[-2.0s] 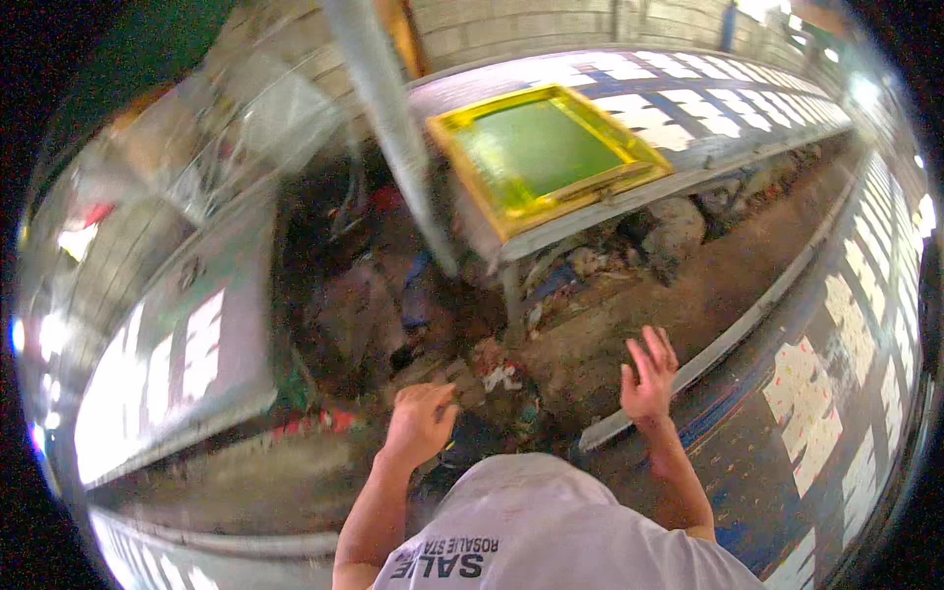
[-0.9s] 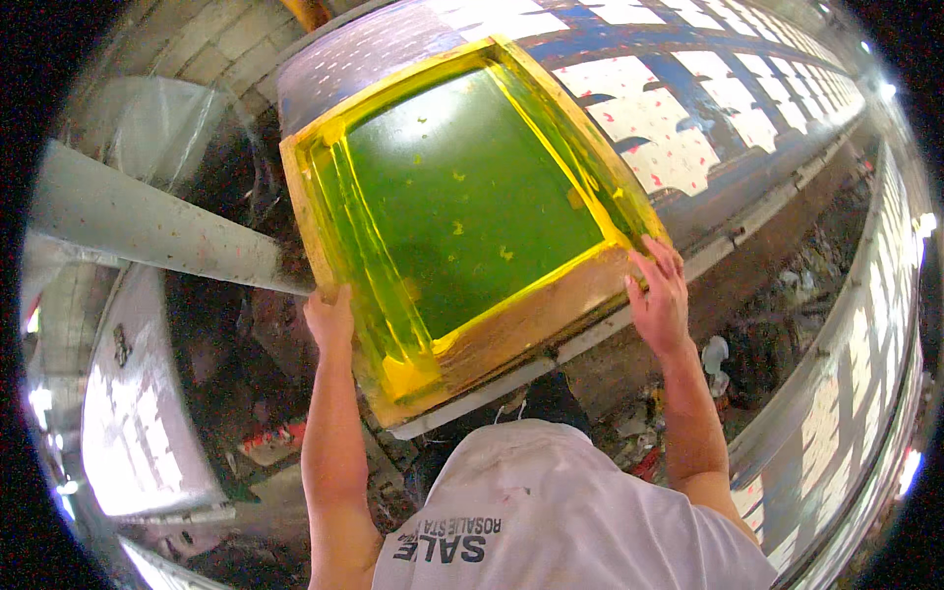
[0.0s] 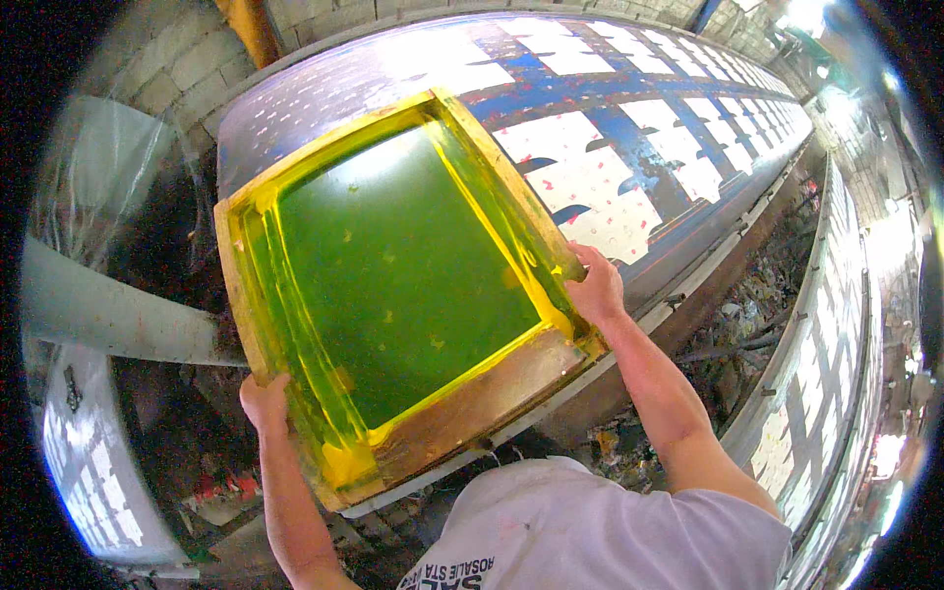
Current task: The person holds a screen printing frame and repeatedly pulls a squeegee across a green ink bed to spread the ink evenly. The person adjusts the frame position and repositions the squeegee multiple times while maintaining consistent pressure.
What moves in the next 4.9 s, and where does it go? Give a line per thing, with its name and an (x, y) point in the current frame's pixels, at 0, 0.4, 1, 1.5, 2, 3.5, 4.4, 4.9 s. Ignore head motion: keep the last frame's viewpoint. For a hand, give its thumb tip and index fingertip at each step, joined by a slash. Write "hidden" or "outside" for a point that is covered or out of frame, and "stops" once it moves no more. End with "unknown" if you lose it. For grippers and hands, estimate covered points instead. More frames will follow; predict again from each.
wooden screen printing frame with green mesh: (401, 280) (456, 241) (559, 188) (579, 186) (567, 205) (564, 195) (570, 209) (569, 204)
wooden squeegee: (475, 398) (524, 356) (632, 295) (643, 288) (644, 276) (520, 107) (575, 182) (627, 272)
left hand: (284, 376)/(270, 371) (301, 350)/(286, 338) (462, 272)/(436, 270) (479, 269)/(454, 267) (472, 258)/(445, 265) (477, 255)/(458, 263) (475, 245)/(451, 257) (473, 240)/(444, 245)
right hand: (570, 279)/(570, 245) (610, 245)/(607, 214) (672, 215)/(671, 191) (681, 214)/(679, 190) (672, 281)/(654, 268) (522, 108)/(505, 105) (588, 183)/(570, 180) (642, 279)/(625, 271)

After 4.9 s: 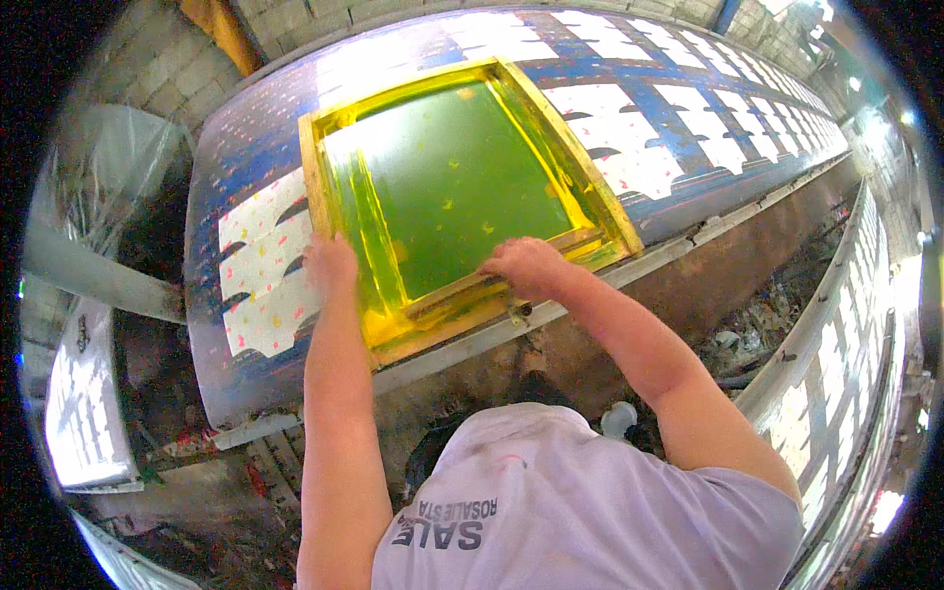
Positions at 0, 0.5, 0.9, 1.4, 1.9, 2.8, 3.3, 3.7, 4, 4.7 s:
wooden screen printing frame with green mesh: (454, 199) (451, 201) (461, 191) (469, 181) (568, 143) (590, 162) (606, 153) (610, 158) (606, 157) (595, 147)
wooden squeegee: (504, 274) (492, 298) (504, 300) (514, 295) (619, 233) (673, 220) (668, 212) (675, 223) (650, 186) (553, 65)
left hand: (337, 236)/(316, 240) (327, 240)/(307, 262) (328, 258)/(304, 269) (323, 271)/(304, 272) (429, 202)/(412, 204) (521, 189)/(501, 191) (530, 177)/(510, 176) (531, 176)/(510, 178) (527, 172)/(504, 178) (526, 173)/(515, 183)
right hand: (508, 282)/(487, 273) (539, 265)/(532, 246) (597, 217)/(604, 180) (611, 200)/(607, 169) (677, 174)/(674, 152) (701, 195)/(696, 166) (674, 220)/(659, 211) (683, 229)/(667, 217) (659, 191)/(642, 180) (563, 69)/(546, 63)

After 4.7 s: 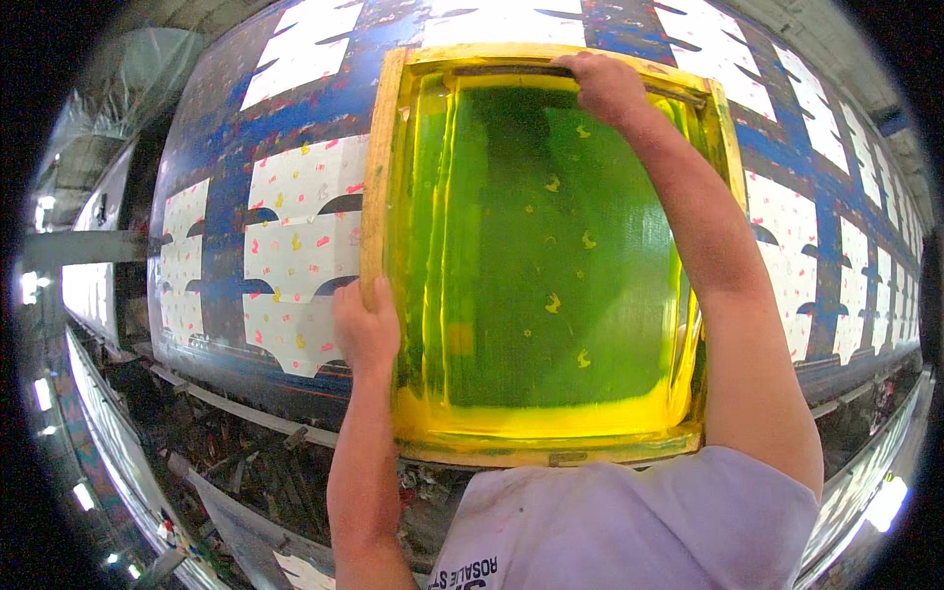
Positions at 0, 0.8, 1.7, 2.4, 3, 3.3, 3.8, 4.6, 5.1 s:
wooden screen printing frame with green mesh: (549, 251) (560, 262) (574, 264) (748, 275) (769, 287) (731, 266) (757, 288) (757, 291) (754, 275)
wooden squeegee: (558, 74) (590, 297) (561, 415) (726, 413) (755, 408) (756, 410) (760, 398) (778, 319) (772, 143)
left hand: (379, 279)/(367, 285) (381, 269)/(364, 275) (377, 257)/(358, 245) (584, 275)/(565, 256) (645, 294)/(624, 278) (646, 292)/(624, 277) (673, 284)/(645, 271) (674, 280)/(648, 269) (668, 292)/(652, 288)
right hand: (584, 81)/(558, 63) (599, 306)/(577, 287) (701, 372)/(733, 346) (799, 370)/(815, 348) (812, 368)/(826, 347) (796, 395)/(813, 372) (770, 409)/(761, 394) (784, 328)/(778, 311) (783, 156)/(770, 135)

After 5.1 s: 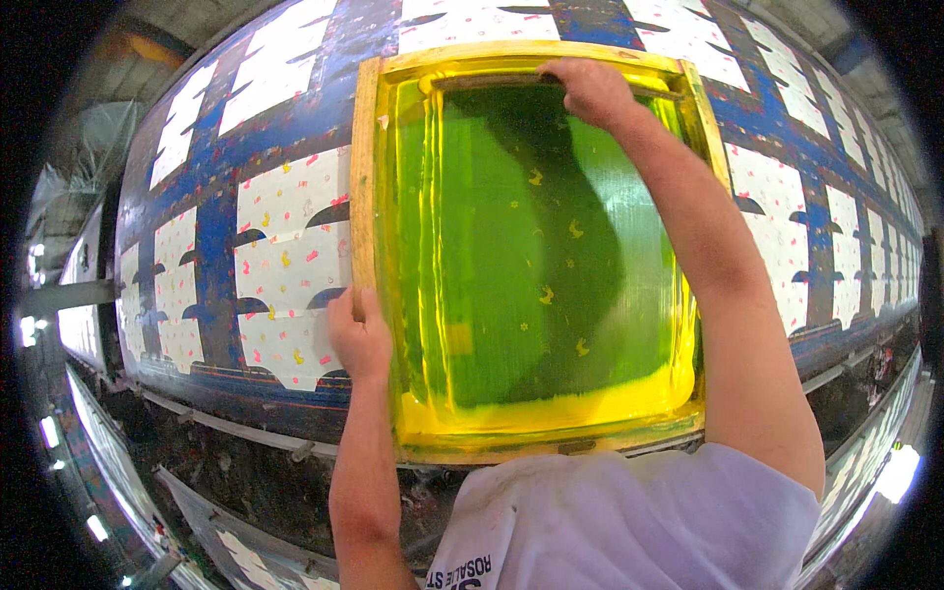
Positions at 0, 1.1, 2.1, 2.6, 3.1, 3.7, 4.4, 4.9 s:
wooden screen printing frame with green mesh: (538, 251) (551, 265) (575, 263) (568, 262) (621, 251) (760, 250) (719, 244) (749, 256)
wooden squeegee: (543, 80) (579, 325) (571, 420) (566, 424) (619, 425) (765, 385) (777, 382) (775, 372)
left hand: (366, 290)/(358, 288) (380, 272)/(358, 268) (366, 267)/(340, 284) (376, 292)/(346, 286) (382, 282)/(367, 275) (623, 279)/(610, 276) (639, 280)/(618, 275) (663, 272)/(636, 265)
right hand: (570, 89)/(542, 72) (592, 332)/(568, 314) (696, 351)/(718, 328) (708, 331)/(729, 294) (755, 326)/(771, 291) (816, 315)/(826, 289) (814, 351)/(824, 328) (777, 383)/(773, 368)

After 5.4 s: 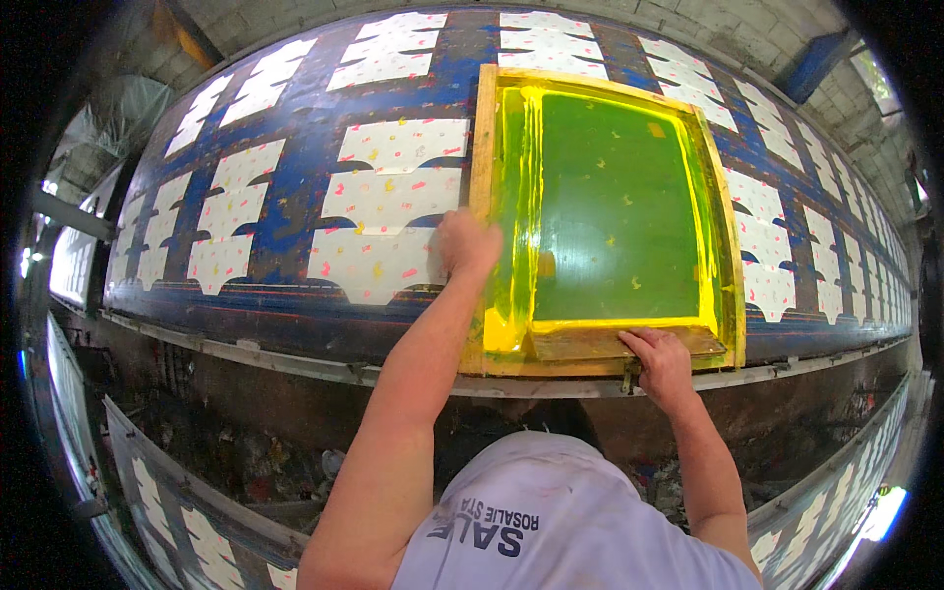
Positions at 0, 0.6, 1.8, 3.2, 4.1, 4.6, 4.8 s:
wooden screen printing frame with green mesh: (608, 221) (601, 222) (600, 225) (623, 223) (692, 221) (758, 244) (764, 247)
wooden squeegee: (625, 342) (615, 167) (622, 224) (611, 350) (687, 340) (759, 348) (765, 348)
left hand: (494, 226)/(469, 221) (480, 219)/(461, 226) (477, 214)/(453, 221) (466, 222)/(437, 225) (519, 216)/(504, 208) (662, 241)/(650, 234) (670, 246)/(658, 240)
right hand: (643, 358)/(624, 335) (625, 175)/(607, 159) (638, 227)/(624, 216) (726, 293)/(733, 272) (792, 275)/(782, 254) (819, 295)/(812, 278) (826, 298)/(814, 282)

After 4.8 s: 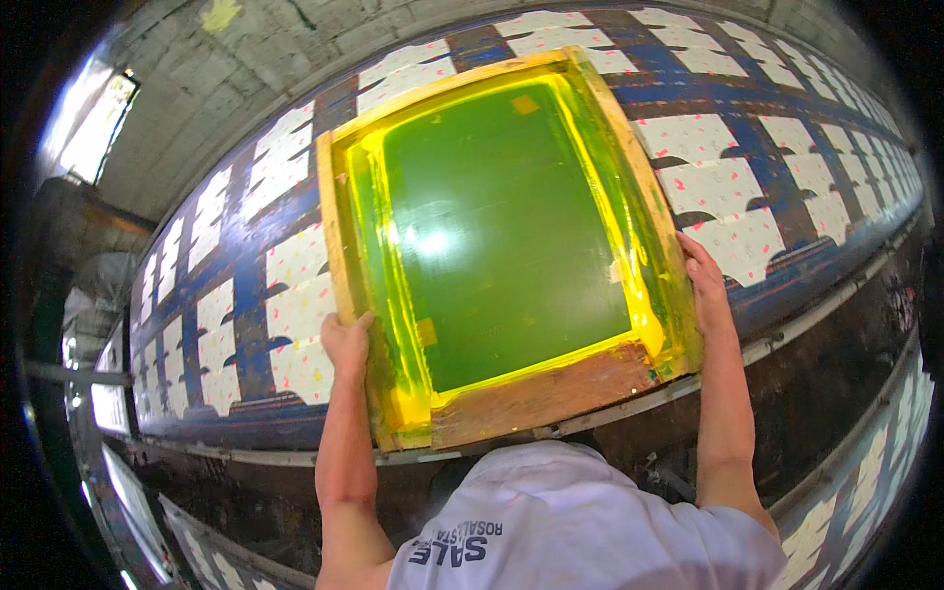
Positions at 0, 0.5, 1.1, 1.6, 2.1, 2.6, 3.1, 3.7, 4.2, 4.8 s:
wooden screen printing frame with green mesh: (499, 251) (506, 254) (496, 259) (495, 258) (493, 258) (490, 258) (501, 260) (508, 256) (544, 235) (698, 204)
wooden squeegee: (543, 392) (545, 392) (553, 381) (525, 322) (475, 147) (461, 127) (521, 288) (532, 395) (574, 373) (738, 327)
left hand: (366, 316)/(355, 315) (385, 314)/(366, 319) (389, 306)/(375, 302) (386, 306)/(373, 303) (369, 308)/(365, 316) (369, 312)/(364, 322) (371, 299)/(363, 314) (381, 308)/(364, 306) (364, 279)/(359, 270) (570, 252)/(560, 247)
right hand: (690, 262)/(676, 237) (604, 402)/(578, 375) (573, 386)/(544, 371) (552, 335)/(515, 314) (487, 147)/(462, 142) (485, 118)/(465, 112) (530, 289)/(512, 285) (582, 361)/(592, 325) (707, 295)/(714, 257) (805, 264)/(807, 236)

